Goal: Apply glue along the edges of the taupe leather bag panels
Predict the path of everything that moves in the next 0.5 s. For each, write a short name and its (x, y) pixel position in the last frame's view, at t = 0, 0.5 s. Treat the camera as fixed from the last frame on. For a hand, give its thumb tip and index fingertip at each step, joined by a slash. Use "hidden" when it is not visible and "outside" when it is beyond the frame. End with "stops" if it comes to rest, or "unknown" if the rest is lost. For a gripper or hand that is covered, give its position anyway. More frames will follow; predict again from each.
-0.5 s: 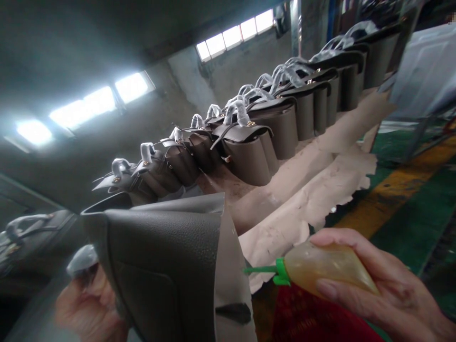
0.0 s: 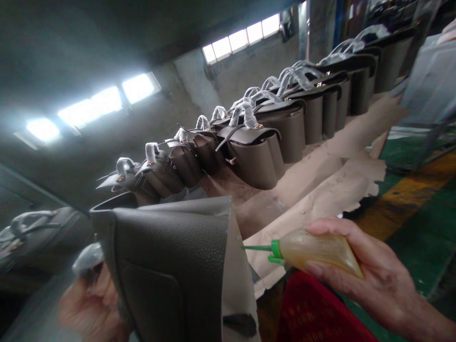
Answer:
glue squeeze bottle with green nozzle: (313, 253) (346, 296)
right hand: (314, 258)/(314, 238) (345, 304)/(339, 270)

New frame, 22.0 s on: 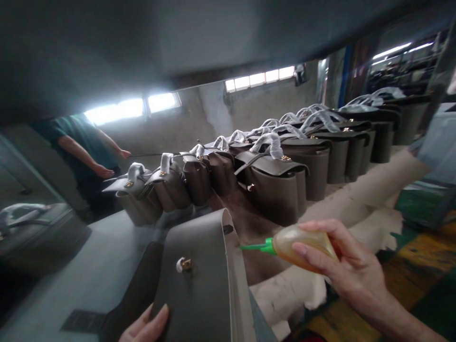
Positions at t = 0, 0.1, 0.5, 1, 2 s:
glue squeeze bottle with green nozzle: (301, 247) (301, 247) (301, 254) (318, 283) (330, 309)
right hand: (297, 242)/(304, 233) (296, 241)/(303, 232) (296, 252)/(302, 241) (315, 279)/(318, 270) (329, 308)/(328, 290)

